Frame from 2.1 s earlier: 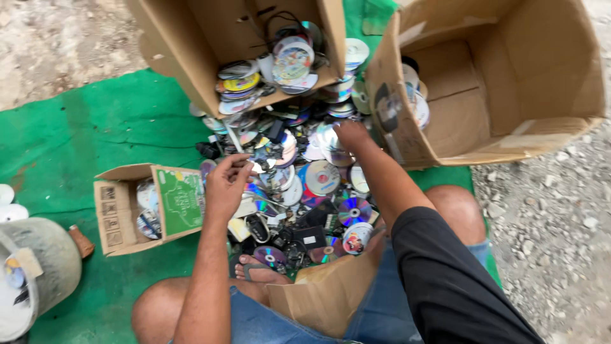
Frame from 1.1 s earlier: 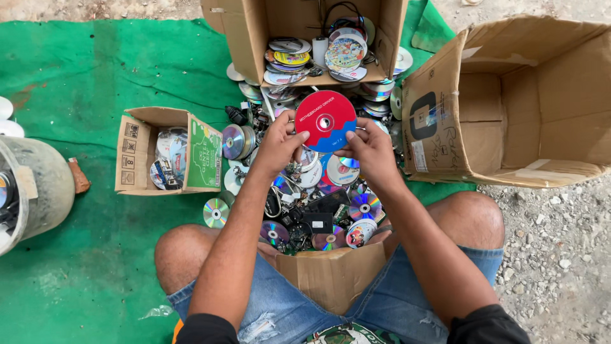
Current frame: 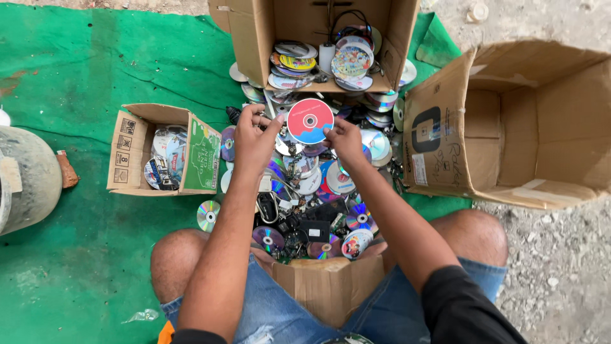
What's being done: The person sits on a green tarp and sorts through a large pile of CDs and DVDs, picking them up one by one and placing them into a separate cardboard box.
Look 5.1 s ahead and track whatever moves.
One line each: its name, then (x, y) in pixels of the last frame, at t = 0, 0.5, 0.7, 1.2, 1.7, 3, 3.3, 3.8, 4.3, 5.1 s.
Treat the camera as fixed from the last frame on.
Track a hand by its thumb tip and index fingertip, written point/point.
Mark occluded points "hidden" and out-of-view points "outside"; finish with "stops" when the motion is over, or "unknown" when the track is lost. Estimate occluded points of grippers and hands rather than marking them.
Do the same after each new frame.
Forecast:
red and blue driver CD: (310, 120) (293, 50) stops
white DVD: hidden hidden hidden (359, 159) (333, 114) (166, 166) (173, 157) stops
blue cartoon picture DVD: hidden hidden hidden hidden (355, 160) (361, 156) (353, 163) (315, 154) (333, 134) (336, 124)
left hand: (279, 116)/(263, 108) (262, 109)/(256, 106) (264, 109)/(262, 107) (287, 123)/(290, 123) (310, 129)/(314, 119) (155, 171)/(154, 165) (157, 165)/(147, 161) (218, 128)/(216, 121) (312, 146)/(305, 117) (292, 130)/(295, 138)
right hand: (325, 129)/(329, 120) (306, 96)/(311, 85) (332, 141)/(333, 139) (340, 180)/(356, 150) (360, 128)/(357, 109) (348, 167)/(365, 143) (345, 177)/(361, 147) (326, 152)/(326, 147) (361, 149)/(353, 156) (347, 133)/(347, 128)

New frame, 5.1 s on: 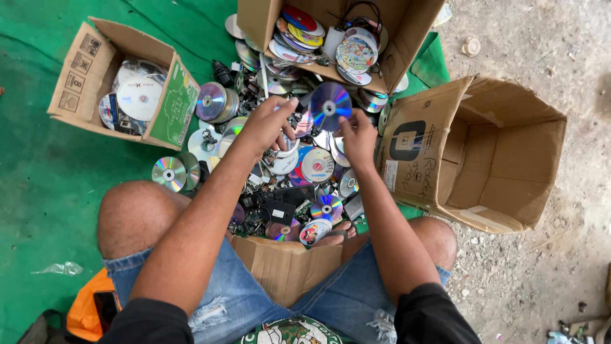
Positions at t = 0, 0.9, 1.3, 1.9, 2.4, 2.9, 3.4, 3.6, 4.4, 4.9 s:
blue cartoon picture DVD: (329, 107) (363, 43) stops
pale silver CD with teal print: hidden (346, 141) (304, 121) (327, 124) (381, 99) (456, 143) (431, 142) (455, 163) hidden hidden
silver disc with blue logo and handwriting: (318, 165) (318, 165) (318, 165) (318, 165) (318, 165) (318, 165) (318, 165) (318, 165) (315, 166) (322, 117)
left hand: (296, 99)/(293, 109) (301, 113)/(301, 113) (295, 112)/(287, 98) (303, 107)/(307, 113) (297, 92)/(296, 82) (287, 110)/(286, 110) (300, 126)/(299, 126) (306, 125)/(305, 124) (329, 121)/(326, 120) (320, 125)/(305, 92)
right hand: (342, 119)/(343, 113) (333, 153)/(341, 140) (321, 122)/(319, 110) (346, 134)/(344, 131) (390, 120)/(400, 105) (462, 156)/(473, 147) (435, 154)/(439, 147) (459, 115)/(474, 104) (319, 157)/(314, 149) (337, 118)/(340, 108)

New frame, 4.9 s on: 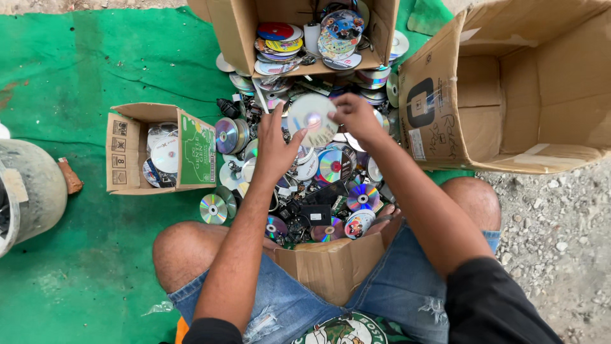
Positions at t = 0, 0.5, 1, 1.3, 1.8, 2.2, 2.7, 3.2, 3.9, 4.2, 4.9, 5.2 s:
silver disc with blue logo and handwriting: (313, 119) (318, 123) (304, 102) (205, 100) (161, 142) (169, 143) stops
silver and black disc: (334, 165) (334, 165) (334, 165) (334, 165) (334, 165) (334, 163) (319, 141) (322, 114) (314, 110) (314, 100) (278, 32) (278, 32)
left hand: (304, 131)/(282, 106) (300, 124)/(303, 123) (286, 112)/(289, 119) (184, 111)/(180, 106) (145, 159)/(145, 155) (130, 126)/(121, 132) (304, 148)/(285, 125) (300, 124)/(300, 122) (268, 114)/(257, 104) (254, 105)/(252, 101) (216, 94)/(219, 92) (226, 93)/(226, 94)
right hand: (329, 114)/(331, 103) (338, 123)/(337, 119) (329, 113)/(335, 85) (334, 137)/(329, 119) (339, 172)/(337, 152) (329, 179)/(336, 147) (343, 132)/(343, 122) (335, 116)/(340, 117) (333, 116)/(338, 104) (327, 107)/(332, 101) (323, 145)/(325, 141) (331, 170)/(343, 151)

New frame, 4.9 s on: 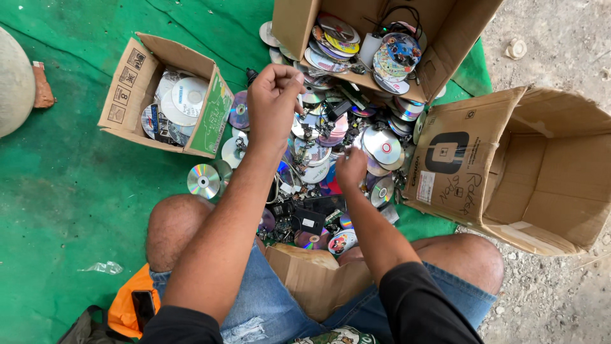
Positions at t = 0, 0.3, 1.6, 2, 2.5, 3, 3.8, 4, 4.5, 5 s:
red and blue driver CD: (333, 179) (342, 179) (402, 122) (510, 94) (469, 164) (481, 157) hidden hidden hidden hidden
red and blue driver CD: hidden hidden hidden (388, 147) (388, 147) (388, 147) (388, 147) (385, 150) (389, 148) (401, 137)
left hand: (299, 75)/(302, 74) (308, 79)/(308, 80) (361, 118)/(365, 118) (343, 122)/(340, 113) (331, 153)/(333, 139) (355, 169)/(359, 154) (362, 170)/(366, 153) (367, 165)/(368, 149) (363, 148)/(361, 128) (372, 130)/(382, 136)
right hand: (343, 156)/(346, 153) (340, 181)/(357, 168) (404, 127)/(412, 122) (501, 118)/(512, 112) (471, 178)/(477, 172) (514, 144)/(522, 138) (371, 157)/(373, 144) (367, 160)/(369, 147) (411, 167)/(413, 142) (422, 142)/(418, 144)

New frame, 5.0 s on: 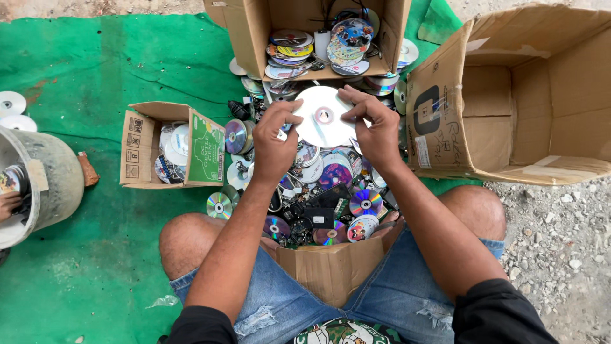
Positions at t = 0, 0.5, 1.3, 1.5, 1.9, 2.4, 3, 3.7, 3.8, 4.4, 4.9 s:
red and blue driver CD: (324, 116) (266, 92) (181, 145) (182, 140) stops
red disc with silver rim: hidden hidden hidden hidden (366, 125) (359, 129) (317, 116) (313, 121) (312, 107) (347, 95) (353, 34)
left hand: (296, 119)/(302, 121) (243, 100)/(240, 93) (159, 147)/(144, 148) (153, 142)/(133, 143) (220, 123)/(216, 111) (306, 144)/(302, 133) (286, 115)/(294, 108) (297, 118)/(301, 113) (288, 114)/(288, 104) (290, 124)/(278, 114) (277, 115)/(269, 108)
right hand: (352, 114)/(343, 117) (335, 114)/(334, 97) (327, 142)/(324, 132) (348, 141)/(347, 131) (359, 148)/(371, 125) (344, 142)/(353, 140) (347, 123)/(341, 141) (329, 120)/(323, 110) (331, 118)/(330, 121) (360, 107)/(360, 106) (336, 103)/(335, 97)

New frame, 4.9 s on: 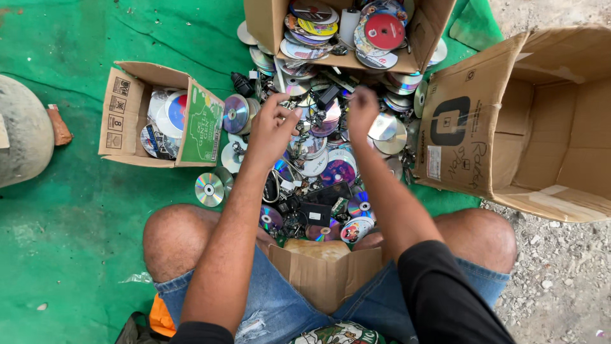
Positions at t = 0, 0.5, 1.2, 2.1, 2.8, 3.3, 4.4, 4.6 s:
small green circuit board: hidden hidden (350, 142) (349, 130) (543, 120) (468, 122) hidden hidden
left hand: (299, 110)/(289, 99) (294, 104)/(289, 96) (342, 137)/(348, 133) (338, 131)/(335, 107) (306, 133)/(307, 126) (308, 153)/(310, 148) (311, 103)/(312, 97) (308, 98)/(312, 97)
right hand: (355, 97)/(355, 91) (306, 150)/(307, 151) (364, 139)/(360, 123) (350, 134)/(351, 123) (552, 121)/(556, 117) (471, 127)/(473, 123) (320, 168)/(311, 152) (323, 165)/(324, 155)

